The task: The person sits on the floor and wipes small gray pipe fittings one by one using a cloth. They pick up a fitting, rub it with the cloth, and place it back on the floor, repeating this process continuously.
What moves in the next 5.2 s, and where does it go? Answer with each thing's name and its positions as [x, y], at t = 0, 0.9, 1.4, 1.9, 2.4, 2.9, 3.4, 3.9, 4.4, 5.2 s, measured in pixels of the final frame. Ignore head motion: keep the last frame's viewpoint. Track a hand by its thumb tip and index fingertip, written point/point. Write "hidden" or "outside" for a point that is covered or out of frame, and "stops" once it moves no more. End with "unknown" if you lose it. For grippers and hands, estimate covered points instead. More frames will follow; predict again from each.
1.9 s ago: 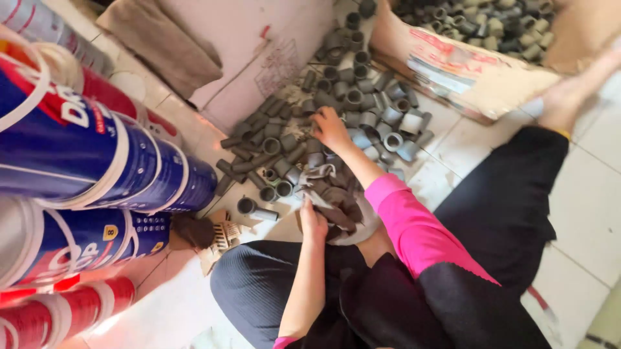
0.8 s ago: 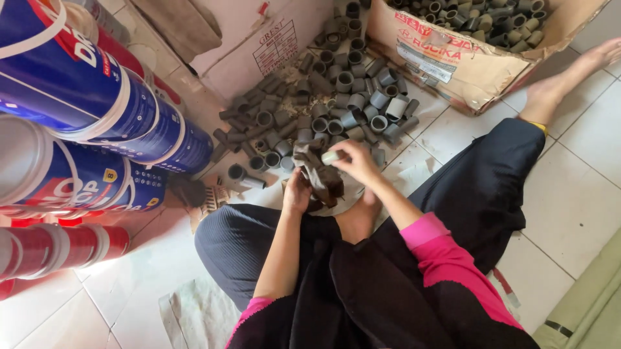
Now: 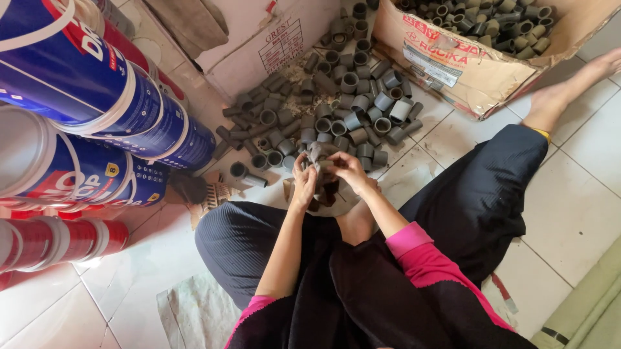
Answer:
brown-gray wiping cloth: [324, 173] [336, 160] [338, 165] [337, 165] [332, 167] [343, 163] [340, 171] [337, 176] stops
small gray pipe cap: [329, 163] [344, 160] [337, 158] [329, 155] [328, 155] [336, 165] hidden hidden hidden [333, 168]
left hand: [312, 168]/[319, 168] [323, 151]/[323, 140] [323, 147]/[326, 137] [322, 153]/[321, 140] [322, 153]/[328, 149] [324, 159]/[328, 152] [336, 163]/[343, 159] [332, 167]/[327, 170] [318, 156]/[330, 158] [320, 161]/[321, 153]
right hand: [325, 168]/[326, 159] [332, 161]/[339, 157] [336, 160]/[341, 154] [351, 166]/[347, 145] [334, 159]/[334, 148] [357, 140]/[349, 144] [339, 153]/[337, 149] [335, 160]/[333, 150] [329, 174]/[328, 154] [349, 153]/[356, 133]

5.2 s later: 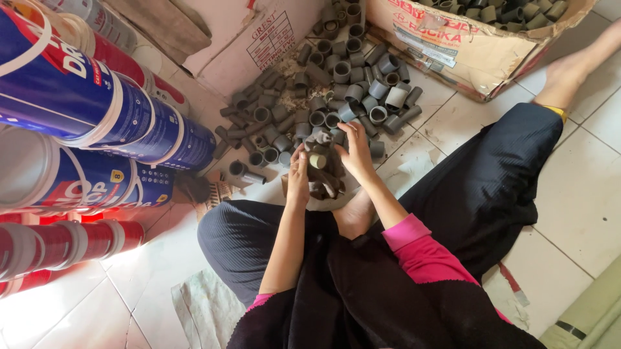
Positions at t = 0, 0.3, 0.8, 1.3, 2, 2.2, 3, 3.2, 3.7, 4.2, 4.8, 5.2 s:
brown-gray wiping cloth: [324, 169] [320, 170] [318, 168] [317, 167] [317, 162] [318, 162] [316, 164] [318, 166] [308, 166] [314, 162] stops
left hand: [302, 155]/[305, 146] [303, 153]/[310, 152] [301, 155]/[309, 153] [296, 155]/[307, 152] [319, 165]/[314, 154] [313, 159]/[311, 155] [311, 159]/[303, 147] [314, 159]/[306, 149] [288, 146]/[278, 148] [302, 158]/[297, 155] [298, 157]/[289, 153] [298, 162]/[286, 157]
right hand: [335, 145]/[339, 123] [315, 160]/[320, 154] [314, 165]/[312, 152] [313, 161]/[314, 146] [319, 156]/[326, 154] [315, 162]/[321, 157] [319, 167]/[318, 147] [319, 166]/[315, 148] [316, 169]/[313, 162] [326, 158]/[314, 145] [311, 170]/[312, 147] [307, 172]/[308, 154]

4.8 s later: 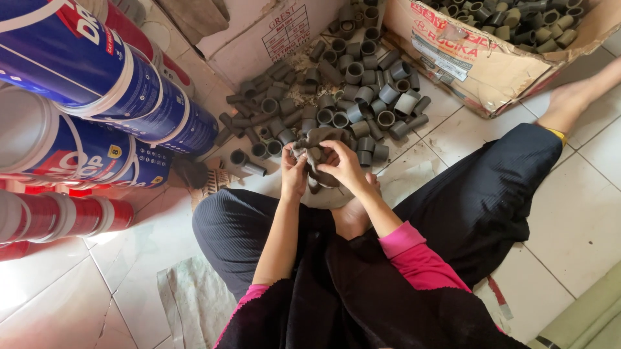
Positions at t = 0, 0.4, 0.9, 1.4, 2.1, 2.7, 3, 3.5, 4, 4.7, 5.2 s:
brown-gray wiping cloth: [319, 158] [319, 162] [317, 156] [314, 161] [311, 164] [307, 154] [307, 155] [306, 145] [310, 146] [313, 159] [312, 160]
small gray pipe cap: hidden [321, 160] [312, 163] [431, 80] hidden hidden hidden hidden hidden hidden hidden
small gray pipe cap: hidden hidden hidden hidden hidden hidden hidden hidden [322, 69] [441, 136] [458, 121]
left hand: [305, 153]/[296, 147] [304, 158]/[293, 151] [299, 161]/[291, 152] [284, 154]/[287, 155] [289, 158]/[294, 159] [292, 151]/[292, 148] [293, 148]/[291, 145] [296, 146]/[293, 143] [294, 143]/[292, 139] [286, 158]/[286, 155] [284, 163]/[284, 158]
right hand: [317, 167]/[321, 143] [314, 168]/[317, 151] [315, 170]/[312, 155] [429, 86]/[449, 80] [321, 145]/[321, 131] [287, 89]/[287, 80] [291, 66]/[287, 59] [297, 77]/[297, 67] [326, 65]/[327, 65] [449, 138]/[453, 131] [453, 125]/[465, 113]

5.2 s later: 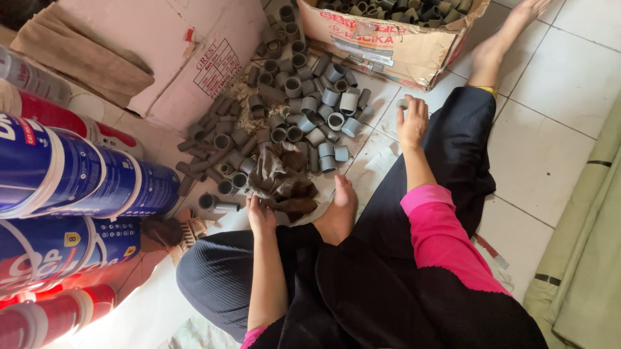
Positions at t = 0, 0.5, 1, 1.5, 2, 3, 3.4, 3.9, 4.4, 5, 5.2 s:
small gray pipe cap: [403, 104] [399, 115] [274, 173] [283, 176] [282, 176] [273, 177] [285, 176] [280, 173] [274, 182] hidden hidden
left hand: [255, 194]/[254, 189] [259, 188]/[257, 181] [267, 186]/[271, 178] [267, 197]/[280, 177] [290, 193]/[282, 176] [266, 184]/[270, 180] [272, 186]/[276, 171] [275, 189]/[258, 169] [278, 179]/[284, 182] [270, 178]/[278, 181] [271, 179]/[277, 181]
right hand: [400, 109]/[405, 96] [397, 120]/[401, 109] [279, 180]/[272, 168] [283, 170]/[285, 170] [284, 177]/[280, 166] [276, 182]/[272, 167] [282, 177]/[283, 171] [282, 178]/[277, 165] [280, 184]/[274, 172] [277, 185]/[270, 176] [275, 184]/[275, 166]

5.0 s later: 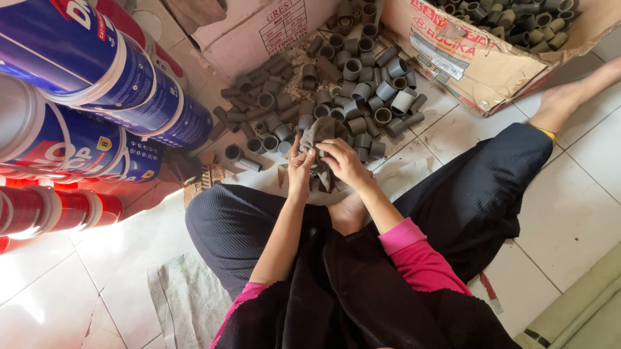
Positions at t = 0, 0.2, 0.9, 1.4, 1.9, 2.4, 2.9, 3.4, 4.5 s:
left hand: [312, 148]/[318, 153] [313, 149]/[317, 154] [307, 147]/[310, 144] [311, 151]/[320, 153] [294, 144]/[300, 135] [304, 161]/[304, 145] [316, 159]/[312, 156] [300, 153]/[296, 151] [320, 166]/[319, 165]
right hand: [319, 156]/[315, 145] [317, 155]/[322, 138] [318, 155]/[311, 151] [322, 153]/[320, 155] [346, 141]/[341, 130] [332, 149]/[338, 136] [321, 162]/[317, 149] [338, 145]/[339, 146] [323, 153]/[325, 152]

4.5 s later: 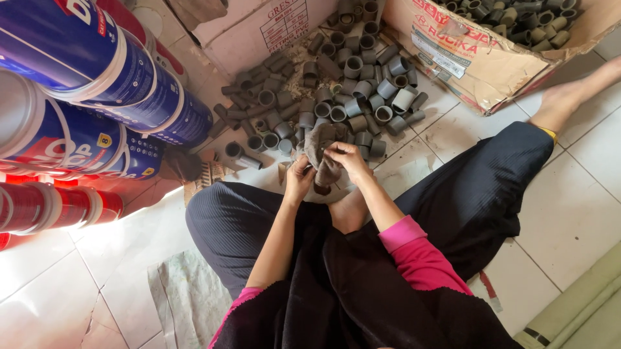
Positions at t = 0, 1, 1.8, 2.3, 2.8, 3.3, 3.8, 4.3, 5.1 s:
left hand: [320, 164]/[319, 162] [309, 157]/[314, 158] [323, 165]/[320, 164] [311, 156]/[315, 161] [306, 154]/[316, 161] [301, 148]/[315, 157] [300, 148]/[312, 154] [299, 152]/[304, 152] [301, 151]/[297, 152]
right hand: [323, 151]/[325, 150] [312, 166]/[312, 146] [321, 152]/[320, 148] [319, 166]/[313, 147] [316, 167]/[316, 161] [319, 152]/[321, 145] [304, 162]/[305, 155] [310, 164]/[306, 154] [312, 166]/[312, 157]

